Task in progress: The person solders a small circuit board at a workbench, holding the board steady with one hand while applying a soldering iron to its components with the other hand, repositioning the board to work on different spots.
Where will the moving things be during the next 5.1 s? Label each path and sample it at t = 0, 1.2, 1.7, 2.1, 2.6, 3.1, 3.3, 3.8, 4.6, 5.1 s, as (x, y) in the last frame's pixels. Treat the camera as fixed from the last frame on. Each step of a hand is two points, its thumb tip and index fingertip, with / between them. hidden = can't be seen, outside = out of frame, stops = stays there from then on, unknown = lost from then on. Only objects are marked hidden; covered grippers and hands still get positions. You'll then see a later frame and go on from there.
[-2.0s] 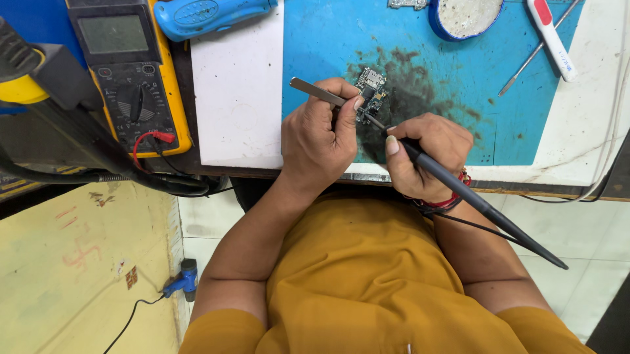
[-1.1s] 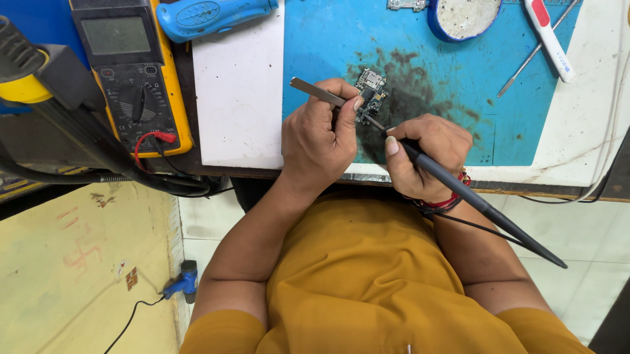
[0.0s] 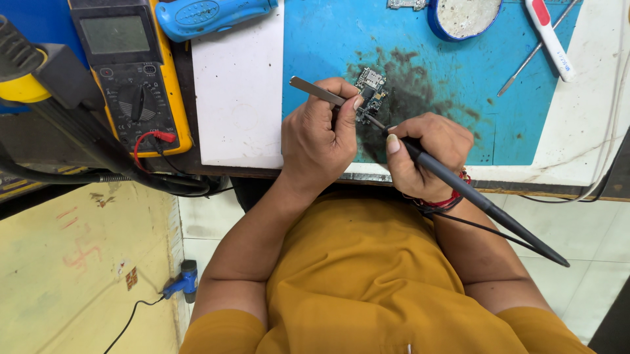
right hand: (392, 133)/(400, 135) (393, 133)/(401, 134) (392, 132)/(400, 135) (393, 133)/(400, 134) (393, 132)/(400, 135) (391, 133)/(401, 135) (391, 134)/(400, 135) (406, 129)/(415, 122) (389, 138)/(399, 136) (391, 137)/(400, 135)

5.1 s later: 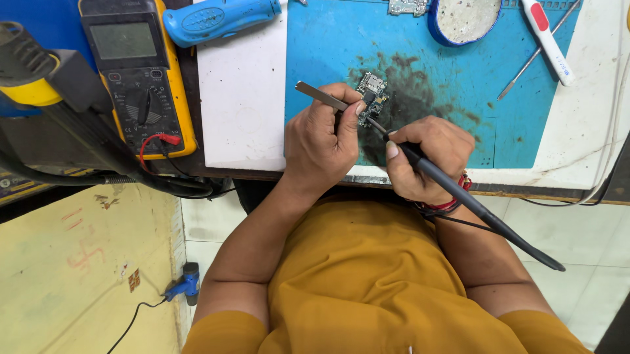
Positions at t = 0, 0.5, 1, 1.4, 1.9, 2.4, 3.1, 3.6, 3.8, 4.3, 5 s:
dark grey soldering iron: (437, 175) (431, 171) (426, 167) (429, 160) (428, 154) (391, 118) (462, 45) (493, 52) (492, 53) (519, 46) (452, 130)
metal tweezers: (327, 98) (321, 95) (317, 89) (321, 83) (324, 79) (294, 61) (311, 66) (382, 3) (383, 5) outside (315, 86)
small circuit board: (369, 98) (372, 100) (372, 101) (372, 103) (373, 103) (363, 111) (387, 93) (387, 93) (387, 93) (387, 93) (376, 82)
left hand: (360, 102)/(351, 98) (355, 99)/(348, 93) (350, 95)/(345, 90) (353, 90)/(347, 85) (353, 86)/(346, 80) (333, 61)/(326, 52) (352, 58)/(354, 38) (417, 5)/outside (417, 10)/outside (410, 3)/outside (350, 87)/(348, 81)
right hand: (392, 140)/(401, 138) (389, 141)/(395, 138) (385, 139)/(391, 136) (387, 132)/(394, 129) (388, 126)/(395, 123) (361, 110)/(382, 66) (417, 49)/outside (451, 40)/outside (449, 42)/outside (503, 26)/outside (417, 108)/(421, 107)

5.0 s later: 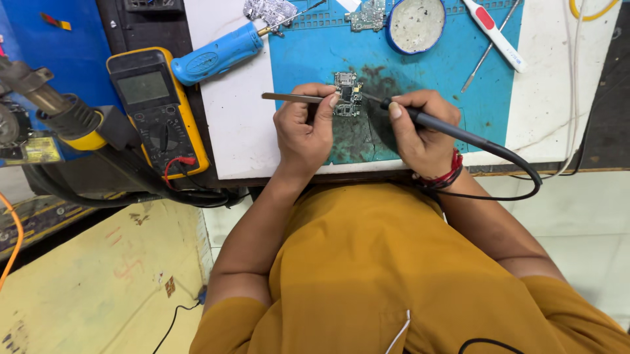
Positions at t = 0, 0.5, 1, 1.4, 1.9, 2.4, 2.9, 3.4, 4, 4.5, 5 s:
right hand: (397, 106)/(401, 104) (395, 115)/(399, 117) stops

